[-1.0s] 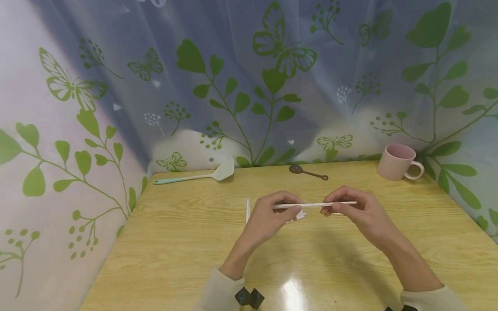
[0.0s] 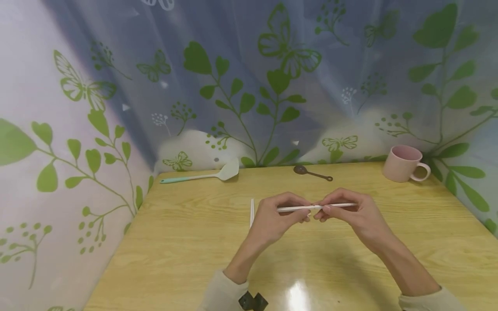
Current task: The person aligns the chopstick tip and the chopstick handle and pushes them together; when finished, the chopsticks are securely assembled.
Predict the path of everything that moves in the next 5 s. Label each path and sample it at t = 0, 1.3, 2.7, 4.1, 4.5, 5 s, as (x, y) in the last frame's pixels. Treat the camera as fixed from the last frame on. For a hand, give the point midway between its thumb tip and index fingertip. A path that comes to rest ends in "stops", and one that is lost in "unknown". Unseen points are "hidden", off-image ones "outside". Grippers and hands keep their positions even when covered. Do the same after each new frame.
white assembled chopstick: (315, 206) (308, 213) (288, 230) (266, 229) stops
left hand: (307, 206) (305, 207) (282, 225) (265, 215) (266, 212) (266, 208)
right hand: (320, 204) (315, 204) (282, 195) (265, 197) stops

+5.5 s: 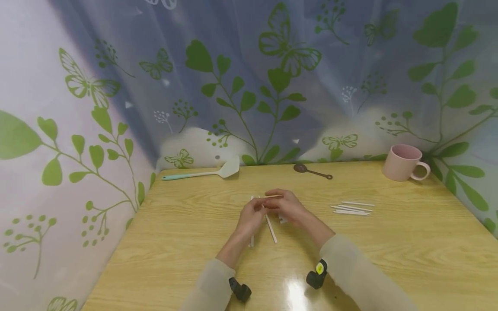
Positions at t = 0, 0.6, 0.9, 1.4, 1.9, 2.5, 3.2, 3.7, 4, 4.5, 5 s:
white assembled chopstick: (269, 224) (262, 225) (263, 215) stops
white chopstick handle: (293, 218) (293, 218) (293, 218) (293, 218) (298, 215) (299, 223) (306, 235) (307, 242) (306, 239) (304, 219) (288, 206)
white chopstick tip: (352, 213) (352, 213) (352, 213) (350, 213) (347, 213) (348, 214) (348, 219) (346, 221) (347, 217) (341, 202) (334, 191)
left hand: (267, 201) (266, 199) (267, 197) (288, 205) (295, 209) (299, 214) (304, 232) (301, 237) (303, 236) (302, 217) (296, 203)
right hand: (266, 196) (267, 196) (284, 192) (321, 191) (341, 198) (344, 205) (342, 217) (342, 220) (343, 216) (336, 198) (324, 188)

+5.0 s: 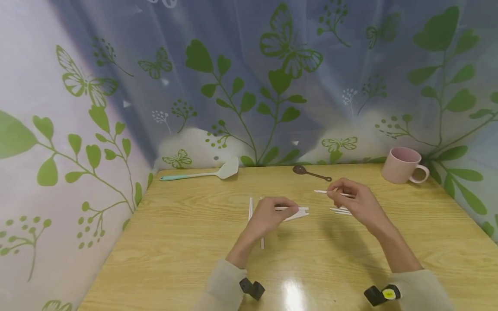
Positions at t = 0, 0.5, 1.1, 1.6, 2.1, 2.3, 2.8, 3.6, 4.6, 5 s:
white chopstick handle: (289, 208) (285, 201) (280, 199) (281, 198) (281, 198) (280, 199) (280, 199) (281, 201) stops
white chopstick tip: (334, 194) (323, 191) (320, 199) (324, 197) (325, 197) (324, 198) (324, 197) (320, 198) stops
left hand: (296, 205) (292, 198) (288, 196) (289, 194) (288, 195) (288, 195) (288, 195) (292, 198) stops
right hand: (324, 190) (315, 189) (307, 197) (311, 195) (311, 194) (310, 195) (310, 194) (305, 196) stops

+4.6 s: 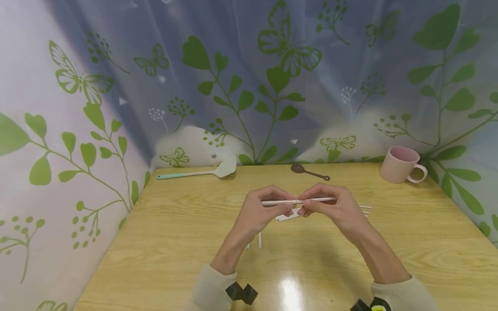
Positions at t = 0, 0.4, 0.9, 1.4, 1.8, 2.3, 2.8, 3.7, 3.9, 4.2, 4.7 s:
white chopstick handle: (279, 202) (280, 203) (279, 202) (278, 205) (285, 217) (273, 241) (265, 246) (261, 243) (263, 235) stops
white chopstick tip: (317, 200) (318, 200) (317, 199) (317, 198) (306, 188) (280, 200) (270, 206) (262, 208) stops
left hand: (292, 199) (293, 199) (293, 199) (289, 194) (285, 203) (274, 215) (265, 216) (262, 213) (262, 212) (264, 211) (277, 206)
right hand: (300, 198) (301, 198) (300, 198) (305, 191) (297, 181) (275, 187) (268, 192) (264, 190) (265, 190) (269, 189) (299, 187)

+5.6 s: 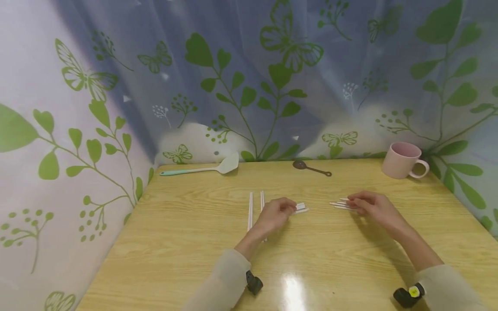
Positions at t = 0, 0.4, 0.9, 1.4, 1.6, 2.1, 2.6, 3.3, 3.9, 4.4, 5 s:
white chopstick handle: (298, 212) (298, 215) (301, 227) (303, 235) (302, 231) (298, 220) (290, 203) (280, 189) (274, 179) (282, 175) (280, 176)
white chopstick tip: (348, 208) (348, 212) (347, 216) (347, 221) (349, 218) (346, 199) (333, 183) (329, 175) (321, 181) stops
left hand: (292, 204) (295, 208) (298, 224) (298, 229) (298, 227) (297, 216) (290, 201) (282, 190) (280, 187) (286, 186) (286, 188)
right hand: (345, 196) (344, 203) (342, 212) (340, 216) (341, 215) (338, 196) (325, 180) (319, 173) (310, 181) (307, 185) (306, 186)

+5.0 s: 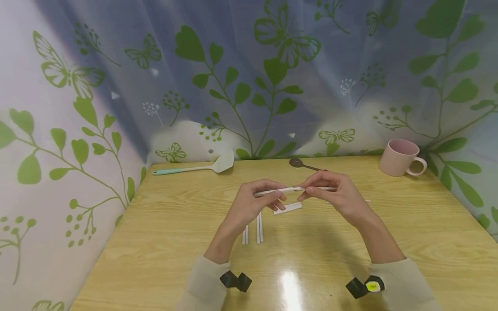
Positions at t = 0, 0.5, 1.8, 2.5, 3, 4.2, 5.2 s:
white chopstick handle: (275, 191) (278, 197) (277, 197) (277, 199) (277, 221) (267, 231) (267, 227)
white chopstick tip: (317, 188) (317, 193) (314, 193) (316, 195) (299, 188) (270, 200) (263, 202)
left hand: (282, 189) (287, 195) (288, 194) (286, 194) (282, 209) (266, 205) (266, 203)
right hand: (303, 187) (301, 190) (298, 192) (302, 190) (294, 183) (271, 190) (271, 191)

